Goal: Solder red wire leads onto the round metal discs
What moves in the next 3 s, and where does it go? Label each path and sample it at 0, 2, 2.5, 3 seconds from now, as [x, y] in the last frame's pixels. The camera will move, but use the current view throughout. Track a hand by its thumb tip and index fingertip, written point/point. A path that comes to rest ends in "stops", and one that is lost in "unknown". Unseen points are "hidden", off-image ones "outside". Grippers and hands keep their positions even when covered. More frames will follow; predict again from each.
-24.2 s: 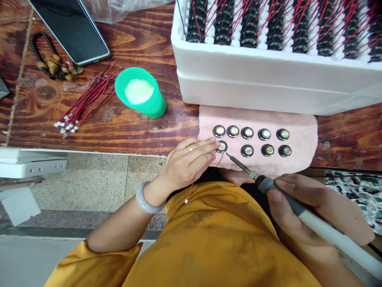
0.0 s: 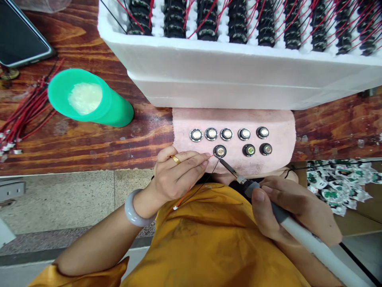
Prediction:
grey and white soldering iron: [286, 222] [317, 254] [362, 265] outside
left hand: [205, 166]/[207, 167] [204, 163]/[206, 167] [205, 170]/[215, 166] [196, 164]/[219, 156]
right hand: [252, 191]/[262, 197] [275, 216]/[286, 229] unknown

